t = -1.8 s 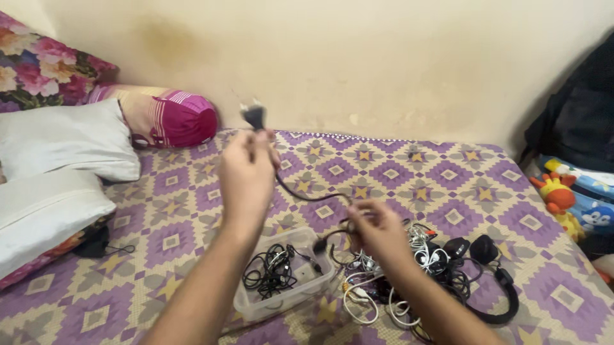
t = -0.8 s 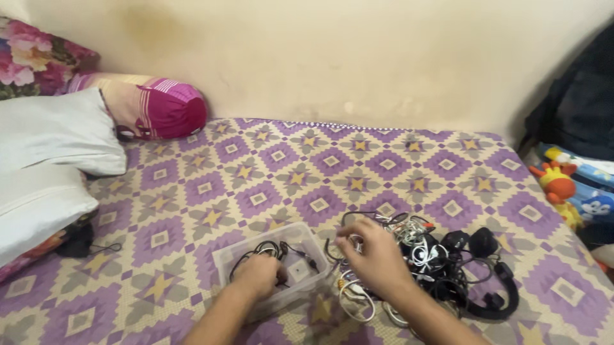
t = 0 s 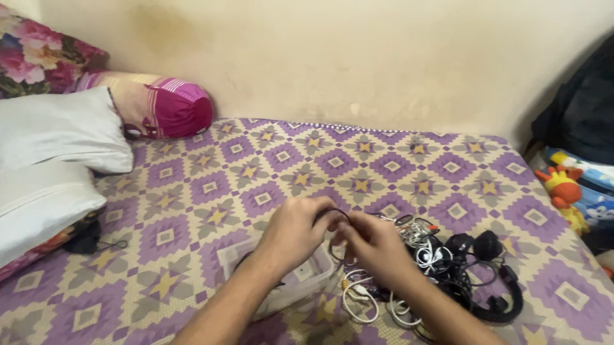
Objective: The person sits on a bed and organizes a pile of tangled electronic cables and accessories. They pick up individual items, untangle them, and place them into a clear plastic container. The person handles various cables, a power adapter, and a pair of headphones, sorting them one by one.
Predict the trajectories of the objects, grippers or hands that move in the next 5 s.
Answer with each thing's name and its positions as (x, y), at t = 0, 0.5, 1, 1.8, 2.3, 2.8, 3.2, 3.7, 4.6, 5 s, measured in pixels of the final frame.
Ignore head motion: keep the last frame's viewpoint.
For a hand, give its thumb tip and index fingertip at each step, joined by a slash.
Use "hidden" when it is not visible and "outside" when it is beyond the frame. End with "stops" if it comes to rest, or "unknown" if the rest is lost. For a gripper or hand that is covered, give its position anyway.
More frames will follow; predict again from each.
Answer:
short black looped cable: (331, 217) (403, 226) hidden hidden hidden hidden hidden hidden hidden hidden
long black bundled cable: hidden (268, 257) (312, 221) (319, 183) (361, 171) (370, 220) (490, 247) (505, 264) hidden hidden
small black wired accessory: hidden hidden hidden hidden hidden hidden hidden (288, 257) (423, 208) (413, 245)
left hand: (333, 219)/(335, 213) (259, 285)/(260, 280) (317, 201)/(325, 191) (316, 226)/(311, 234) (262, 247)/(256, 235) (362, 214)/(362, 205) (386, 239)/(394, 199) (288, 276)/(295, 272) (406, 218)/(406, 209) (288, 256)/(288, 255)
right hand: (339, 229)/(332, 221) (389, 239)/(409, 214) (301, 249)/(303, 230) (307, 187)/(299, 213) (375, 154)/(362, 179) (373, 240)/(392, 241) (456, 254)/(474, 259) (340, 268)/(345, 262) (414, 222)/(421, 207) (403, 244)/(402, 239)

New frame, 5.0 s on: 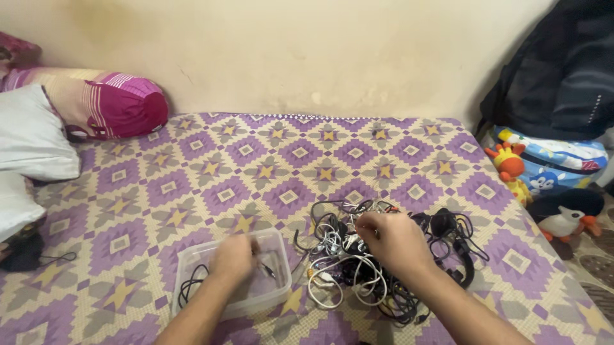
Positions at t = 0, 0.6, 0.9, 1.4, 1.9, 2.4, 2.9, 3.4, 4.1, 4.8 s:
short black connector cable: (266, 267) (372, 189) (399, 232) hidden hidden hidden hidden hidden hidden hidden
black USB cable: (193, 286) (193, 286) (193, 286) (206, 282) (218, 279) (265, 272) (276, 266) (234, 290) (203, 261) (304, 235)
short white cable: hidden hidden hidden hidden hidden (304, 225) (319, 208) (350, 198) (402, 212) (400, 236)
left hand: (253, 254)/(253, 252) (360, 195)/(370, 183) (326, 216)/(326, 214) (222, 284)/(225, 276) (246, 253)/(244, 251) (295, 228)/(293, 216) (315, 210)/(305, 208) (238, 277)/(243, 257) (264, 230)/(255, 224) (312, 220)/(307, 209)
right hand: (360, 230)/(359, 225) (361, 207)/(366, 191) (391, 236)/(407, 231) (300, 242)/(307, 242) (285, 255)/(283, 231) (318, 221)/(316, 223) (335, 204)/(331, 212) (369, 191)/(366, 204) (398, 209)/(410, 201) (320, 246)/(325, 205)

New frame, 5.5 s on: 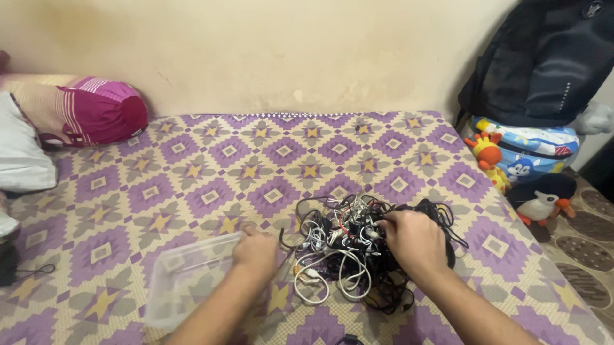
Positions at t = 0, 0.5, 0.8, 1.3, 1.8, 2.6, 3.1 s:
clear plastic container: (206, 281) (161, 265) (165, 257) stops
tangled pile of cables: (349, 249) (349, 249) (354, 229) (369, 226) (351, 240) (360, 223) (363, 226)
left hand: (266, 258)/(261, 242) (242, 268)/(242, 260) (341, 235)/(328, 215) (388, 252)/(369, 222) (324, 253)/(300, 242) (355, 234)/(334, 218) (367, 242)/(363, 233)
right hand: (384, 224)/(389, 221) (361, 228)/(367, 219) (345, 254)/(346, 217) (385, 258)/(380, 222) (359, 277)/(346, 235) (379, 241)/(384, 226) (388, 234)/(393, 222)

